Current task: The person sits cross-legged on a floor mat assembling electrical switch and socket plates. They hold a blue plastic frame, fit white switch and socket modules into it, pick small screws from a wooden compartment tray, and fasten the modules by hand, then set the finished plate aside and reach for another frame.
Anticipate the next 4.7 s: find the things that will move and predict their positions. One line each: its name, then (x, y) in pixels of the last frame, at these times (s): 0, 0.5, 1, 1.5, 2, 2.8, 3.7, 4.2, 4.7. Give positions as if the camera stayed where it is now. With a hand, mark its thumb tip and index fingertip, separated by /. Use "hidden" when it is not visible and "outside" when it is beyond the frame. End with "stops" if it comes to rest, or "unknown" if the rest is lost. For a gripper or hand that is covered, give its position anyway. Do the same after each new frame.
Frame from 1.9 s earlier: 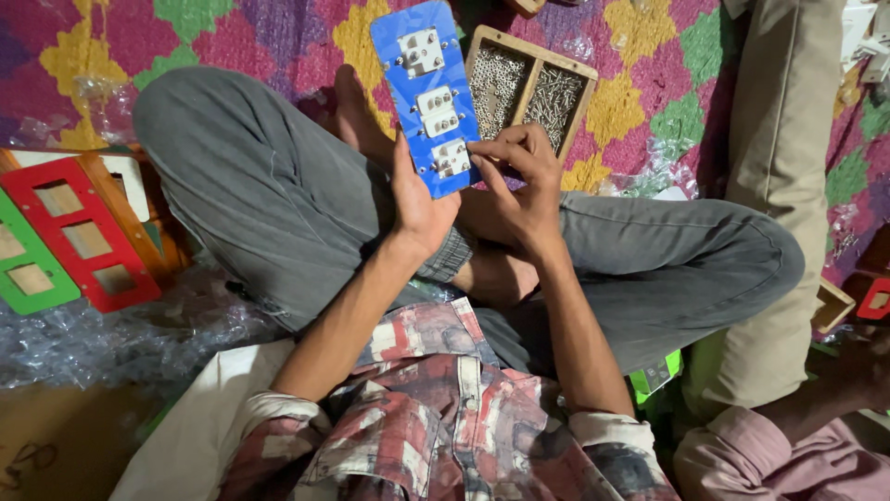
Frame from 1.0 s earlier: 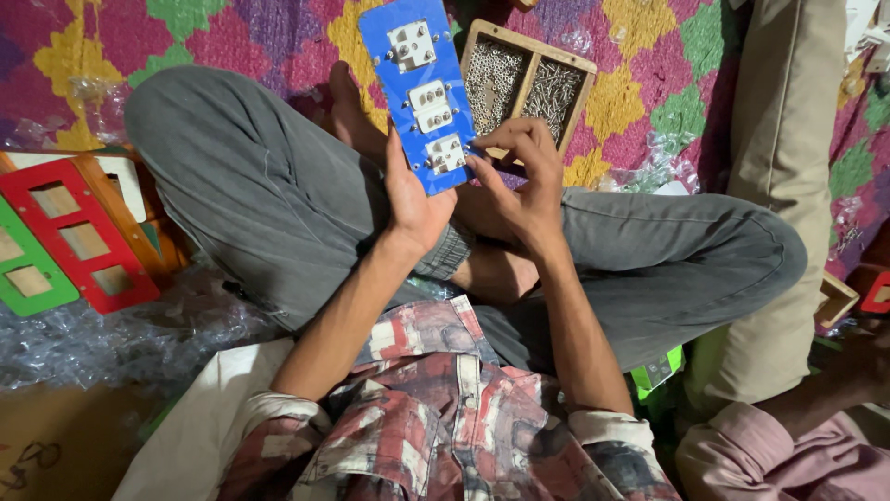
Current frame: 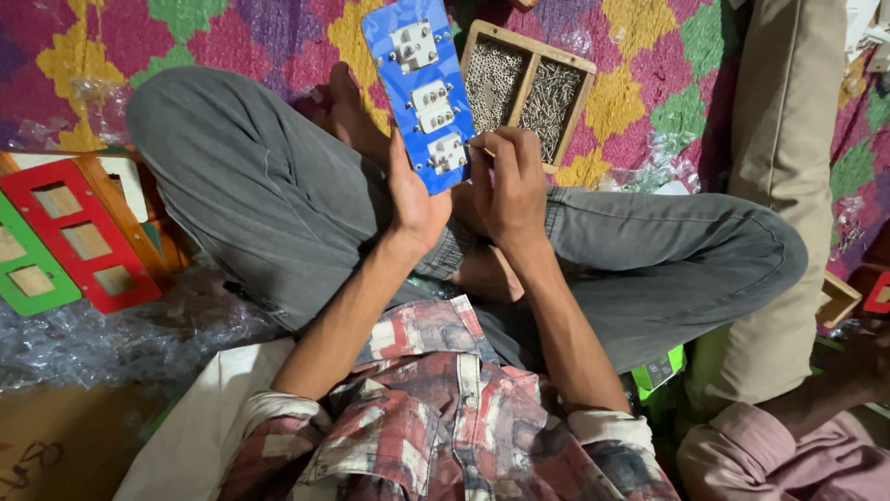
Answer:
right hand: (476, 150)/(483, 137) (491, 151)/(500, 142) (483, 157)/(485, 144) (478, 156)/(482, 138) (473, 153)/(474, 138) (467, 164)/(475, 150) (462, 167)/(468, 138) stops

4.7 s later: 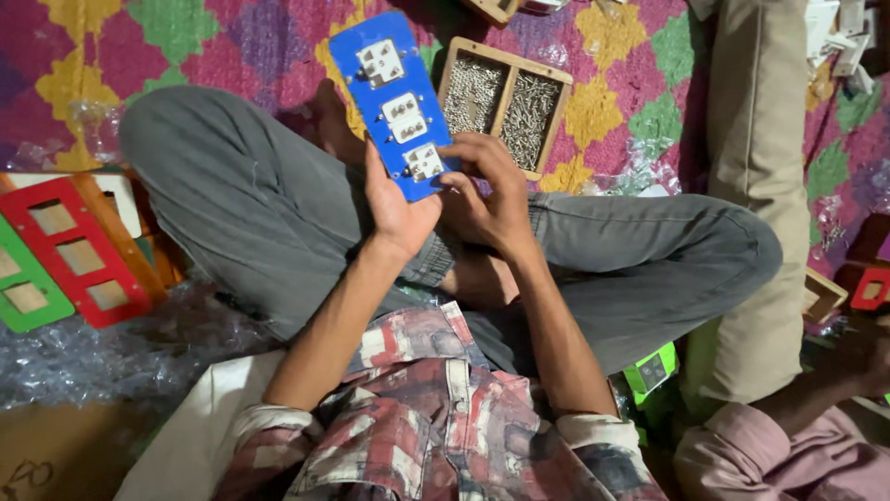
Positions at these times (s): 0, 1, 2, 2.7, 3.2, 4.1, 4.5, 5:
blue switch and socket plate: (395, 107) (360, 73) (364, 80) (417, 125) (416, 126) (508, 147) (504, 145) (485, 133)
left hand: (368, 138)/(409, 115) (326, 103)/(363, 69) (336, 115)/(380, 85) (385, 154)/(438, 142) (384, 159)/(440, 145) (446, 158)/(462, 162) (444, 154)/(461, 158) (428, 144)/(444, 141)
right hand: (442, 176)/(446, 150) (410, 168)/(413, 152) (424, 186)/(442, 178) (450, 206)/(462, 167) (437, 222)/(470, 165) (588, 179)/(554, 163) (582, 180)/(556, 168) (560, 169)/(549, 155)

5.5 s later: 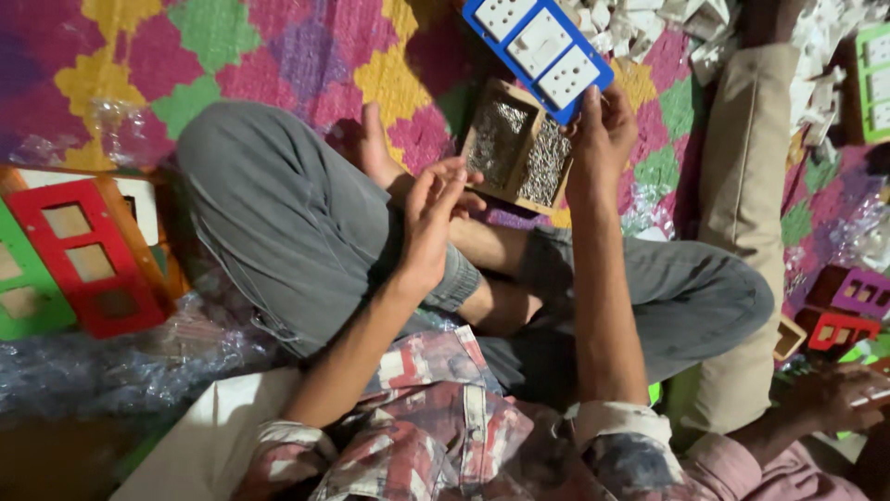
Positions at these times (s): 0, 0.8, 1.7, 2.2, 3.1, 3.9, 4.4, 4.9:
blue switch and socket plate: (537, 45) (453, 153) (460, 170) (460, 163) (494, 3) outside outside outside
single-compartment wooden switch box: (530, 58) (530, 58) (530, 58) (530, 58) (530, 58) outside outside outside
left hand: (458, 176)/(462, 163) (418, 162)/(459, 132) (405, 182)/(487, 143) (407, 179)/(464, 151) (416, 166)/(469, 146) (416, 169)/(460, 164) (426, 177)/(459, 180) (426, 172)/(455, 178)
right hand: (592, 92)/(587, 82) (525, 200)/(519, 203) (510, 233)/(511, 238) (514, 221)/(518, 229) (502, 65)/(558, 7) (464, 30)/outside unknown

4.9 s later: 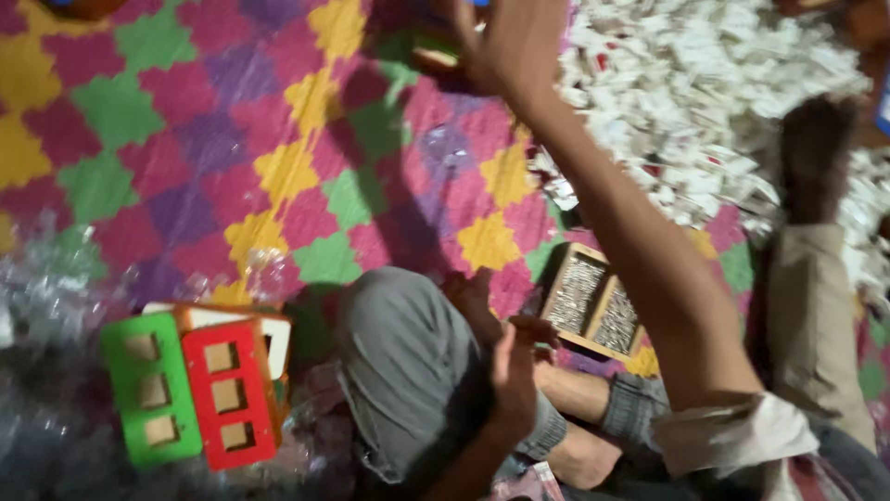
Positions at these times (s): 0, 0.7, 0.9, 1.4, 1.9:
left hand: (513, 319)/(539, 325) (355, 398)/(333, 382) (358, 414)/(344, 404) outside (327, 488)/(311, 492)

